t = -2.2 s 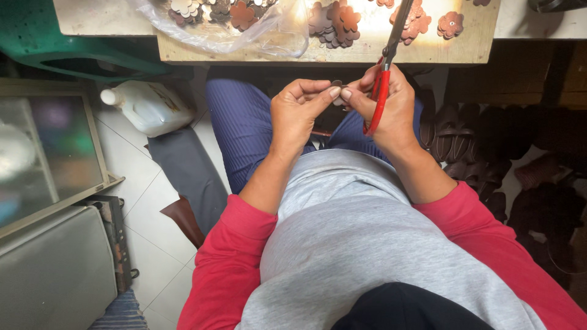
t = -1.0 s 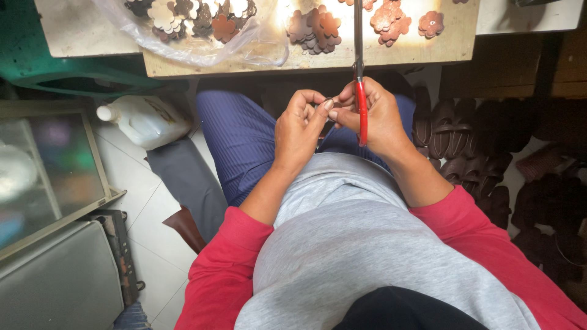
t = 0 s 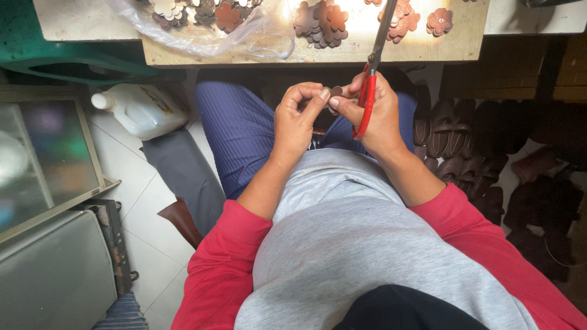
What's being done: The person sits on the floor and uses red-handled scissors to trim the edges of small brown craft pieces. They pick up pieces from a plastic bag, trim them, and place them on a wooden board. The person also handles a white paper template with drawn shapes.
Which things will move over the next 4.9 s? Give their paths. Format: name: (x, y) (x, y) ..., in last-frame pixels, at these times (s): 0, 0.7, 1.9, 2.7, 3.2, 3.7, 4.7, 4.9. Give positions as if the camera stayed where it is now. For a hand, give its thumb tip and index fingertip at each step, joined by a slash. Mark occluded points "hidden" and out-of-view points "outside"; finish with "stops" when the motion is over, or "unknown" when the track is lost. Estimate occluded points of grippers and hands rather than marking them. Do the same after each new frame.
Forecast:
red-handled scissors: (372, 64) (343, 110) (337, 116) (338, 116) (352, 96) (369, 68) (366, 71) (350, 81)
brown leather flower piece: (335, 95) (318, 89) (319, 92) (316, 94) (320, 92) (324, 97) (317, 94) (305, 89)
left hand: (324, 94)/(322, 96) (309, 85)/(308, 75) (312, 88)/(308, 80) (308, 88)/(306, 80) (311, 89)/(307, 79) (300, 83)/(306, 80) (309, 88)/(310, 80) (297, 84)/(297, 72)
right hand: (334, 99)/(352, 87) (339, 129)/(332, 122) (334, 133)/(339, 142) (335, 134)/(344, 142) (351, 111)/(340, 119) (330, 101)/(350, 90) (331, 105)/(350, 97) (345, 106)/(336, 106)

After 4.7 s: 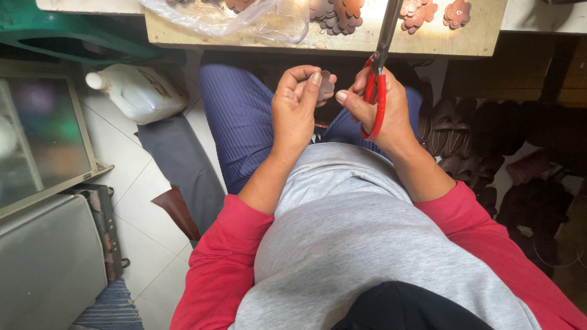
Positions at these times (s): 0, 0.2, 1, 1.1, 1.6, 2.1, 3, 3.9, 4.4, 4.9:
red-handled scissors: (378, 62) (361, 72) (339, 105) (339, 104) (342, 104) (343, 105) (345, 109) (349, 97) (337, 104) (339, 104)
brown leather flower piece: (325, 84) (314, 78) (310, 68) (309, 68) (311, 68) (308, 69) (308, 73) (300, 73) (310, 70) (310, 75)
left hand: (317, 77)/(319, 70) (305, 73)/(306, 60) (312, 72)/(302, 59) (312, 73)/(302, 60) (313, 73)/(302, 61) (311, 73)/(302, 61) (312, 77)/(304, 63) (300, 72)/(293, 56) (301, 69)/(294, 63) (307, 72)/(297, 66)
right hand: (339, 96)/(359, 89) (355, 98)/(344, 97) (336, 126)/(342, 130) (336, 124)/(342, 130) (339, 127)/(344, 130) (340, 128)/(349, 131) (348, 130)/(345, 132) (346, 118)/(345, 123) (335, 127)/(336, 127) (335, 127)/(342, 130)

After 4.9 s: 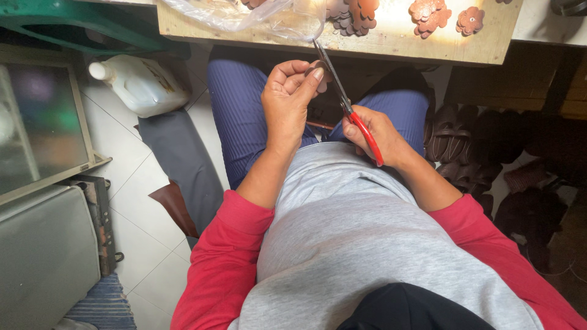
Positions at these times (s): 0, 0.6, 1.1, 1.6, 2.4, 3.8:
red-handled scissors: (347, 105) (350, 107) (367, 75) (402, 60) outside outside
brown leather flower piece: (320, 75) (317, 80) (325, 89) (352, 89) hidden hidden
left hand: (317, 73)/(307, 66) (315, 76)/(307, 64) (324, 84)/(317, 69) (273, 56)/(278, 58) outside outside
right hand: (342, 128)/(348, 132) (347, 128)/(354, 136) (341, 110)/(353, 103) (358, 93)/(378, 87) (383, 10)/(401, 16) (389, 7)/(409, 2)

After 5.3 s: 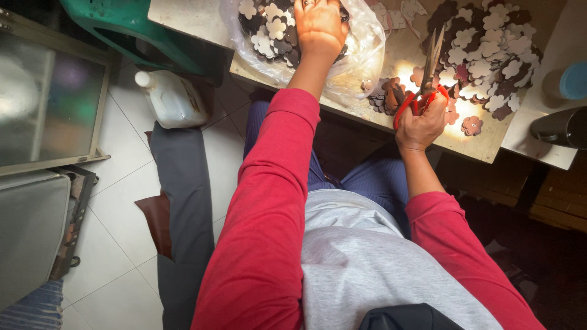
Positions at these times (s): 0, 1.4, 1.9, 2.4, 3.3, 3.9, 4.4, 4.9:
red-handled scissors: (427, 87) (426, 85) (425, 87) (424, 88) (421, 84) (414, 85) (401, 142) (375, 187)
brown leather flower piece: hidden hidden hidden hidden (311, 31) (333, 111) (370, 147) (356, 166)
right hand: (408, 93)/(423, 99) (406, 89)/(423, 98) (407, 92)/(422, 97) (406, 95)/(421, 96) (403, 92)/(420, 93) (396, 95)/(415, 98) (390, 168)/(381, 149) (372, 211)/(371, 201)

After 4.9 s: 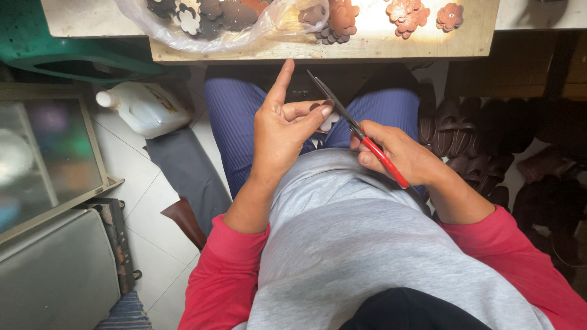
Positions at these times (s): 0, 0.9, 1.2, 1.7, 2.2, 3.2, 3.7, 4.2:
red-handled scissors: (356, 129) (359, 131) (364, 122) (378, 75) (376, 81) (365, 88) (382, 70) outside
brown leather flower piece: (325, 115) (325, 119) (321, 117) (341, 111) (338, 117) (342, 120) (337, 107) hidden
left hand: (325, 108)/(288, 62) (325, 112)/(297, 68) (322, 109)/(300, 72) (289, 79)/(293, 81) (334, 110)/(332, 103) (339, 111)/(337, 98) (331, 98)/(326, 92) (299, 92)/(299, 86)
right hand: (357, 157)/(358, 146) (360, 158)/(375, 157) (360, 139)/(370, 149) (351, 111)/(357, 113) (342, 119)/(355, 107) (339, 124)/(353, 112) (346, 110)/(364, 98) outside

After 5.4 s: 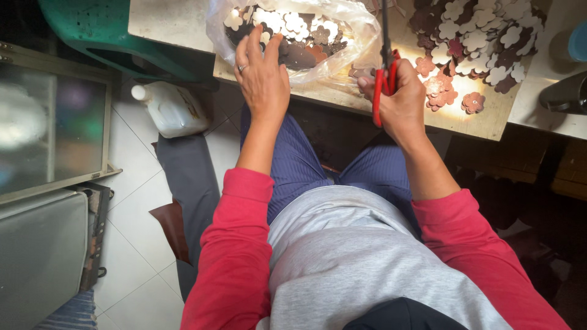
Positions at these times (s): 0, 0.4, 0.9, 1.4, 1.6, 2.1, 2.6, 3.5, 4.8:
red-handled scissors: (386, 53) (372, 93) (379, 114) (369, 119) (370, 119) (368, 124) (366, 125) (362, 129) (360, 130)
brown leather flower piece: hidden hidden hidden hidden hidden hidden hidden (270, 18) (292, 36)
left hand: (281, 66)/(280, 39) (285, 9)/(277, 8) (270, 41)/(264, 16) outside/(292, 10) (268, 5)/(263, 4) (283, 11)/(277, 10) (269, 20)/(263, 15) (279, 17)/(274, 6) (267, 25)/(290, 33)
right hand: (361, 80)/(380, 78) (355, 113)/(374, 114) (364, 133)/(380, 136) (356, 140)/(373, 141) (356, 140)/(374, 142) (356, 145)/(375, 149) (352, 145)/(369, 146) (350, 148)/(368, 151) (348, 149)/(366, 152)

